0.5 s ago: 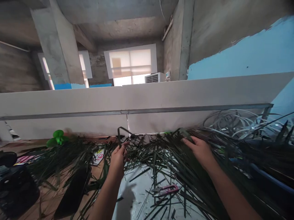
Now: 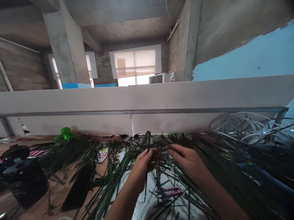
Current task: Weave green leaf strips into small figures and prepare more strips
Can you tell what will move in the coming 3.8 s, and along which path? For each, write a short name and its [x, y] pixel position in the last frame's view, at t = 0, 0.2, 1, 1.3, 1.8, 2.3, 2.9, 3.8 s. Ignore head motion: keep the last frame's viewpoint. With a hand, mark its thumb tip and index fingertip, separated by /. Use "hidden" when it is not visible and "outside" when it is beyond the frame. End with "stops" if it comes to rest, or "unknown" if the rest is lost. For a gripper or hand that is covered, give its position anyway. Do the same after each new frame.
green leaf strips: [150, 150] [146, 153] [137, 141] [146, 143] [166, 153] [160, 157] [159, 159] [172, 159]
left hand: [155, 149]/[159, 151] [151, 146]/[156, 148] [139, 141]/[144, 146] [148, 144]/[150, 143] [165, 157]/[167, 165] [166, 158]/[165, 162] [161, 160]/[160, 161] [169, 167]/[165, 170]
right hand: [168, 150]/[164, 152] [155, 169]/[156, 176] [182, 141]/[182, 147] [184, 152]/[180, 138] [172, 145]/[171, 147] [162, 154]/[161, 156] [162, 157]/[162, 158] [181, 144]/[182, 146]

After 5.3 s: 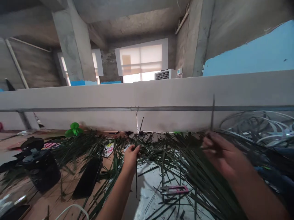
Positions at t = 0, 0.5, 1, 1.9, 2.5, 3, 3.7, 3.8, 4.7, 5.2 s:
green leaf strips: [137, 153] [131, 156] [160, 155] [173, 153] [176, 154] [176, 154] [193, 150] [196, 150] [223, 144] [173, 150]
left hand: [142, 145]/[138, 148] [137, 145]/[134, 148] [163, 152]/[159, 153] [169, 155]/[165, 144] [172, 155]/[168, 159] [167, 157]/[168, 165] [178, 170]/[176, 176] [179, 170]/[176, 177] [154, 146]/[151, 147] [169, 154]/[165, 158]

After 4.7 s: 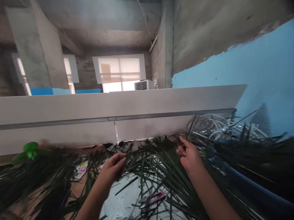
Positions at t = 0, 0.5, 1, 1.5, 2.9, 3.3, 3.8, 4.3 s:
green leaf strips: [185, 147] [147, 160] [156, 161] [189, 142] [160, 158] [136, 173] [130, 173] [142, 176]
left hand: [128, 159]/[127, 160] [143, 164]/[140, 169] [130, 158]/[127, 163] [111, 153]/[108, 158] [148, 187]/[152, 190] [144, 167]/[147, 165] [135, 160]/[139, 171] [151, 173]/[154, 186]
right hand: [177, 137]/[178, 141] [142, 160]/[143, 162] [150, 153]/[152, 155] [180, 135]/[186, 142] [154, 148]/[154, 151] [128, 176]/[130, 185] [141, 166]/[140, 164] [148, 152]/[151, 157]

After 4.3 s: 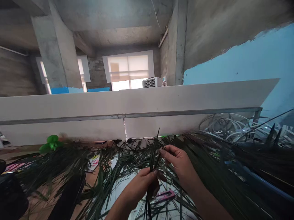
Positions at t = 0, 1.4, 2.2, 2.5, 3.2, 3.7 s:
green leaf strips: [152, 172] [153, 180] [166, 159] [145, 151] [124, 162] [126, 175]
left hand: [161, 170]/[165, 183] [162, 172]/[168, 184] [153, 166]/[153, 178] [135, 151]/[135, 159] [107, 142]/[109, 146] [120, 144]/[121, 152]
right hand: [159, 149]/[161, 154] [156, 155]/[157, 157] [197, 133]/[202, 136] [181, 139]/[186, 142] [145, 175]/[149, 178] [151, 167]/[150, 166]

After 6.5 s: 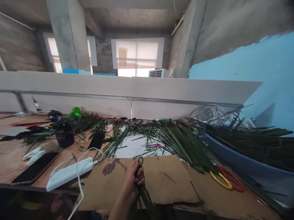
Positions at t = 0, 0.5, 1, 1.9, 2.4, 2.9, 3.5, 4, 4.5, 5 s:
green leaf strips: [142, 189] [143, 190] [143, 192] [147, 177] [147, 176] [149, 178] [151, 179] [149, 179] stops
pink thread snips: [155, 145] [155, 145] [152, 149] [162, 146] [159, 153] [158, 157] [161, 156] [160, 156] [165, 150] [164, 152]
left hand: [140, 160]/[139, 166] [142, 162]/[142, 167] [144, 161]/[143, 166] [148, 148]/[146, 152] [146, 145]/[144, 150] [150, 147]/[148, 152] [155, 150]/[154, 156] [155, 151]/[154, 156] [151, 149]/[150, 155] [153, 150]/[151, 145]

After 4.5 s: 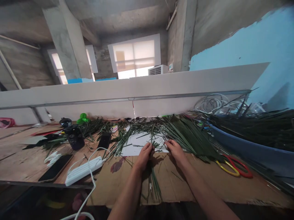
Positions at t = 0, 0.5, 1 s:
green leaf strips: [153, 172] [153, 171] [152, 153]
left hand: [153, 144]/[153, 150] [155, 145]/[154, 140] [155, 143]/[157, 152]
right hand: [164, 141]/[166, 143] [150, 144]/[152, 147] [160, 133]/[163, 134]

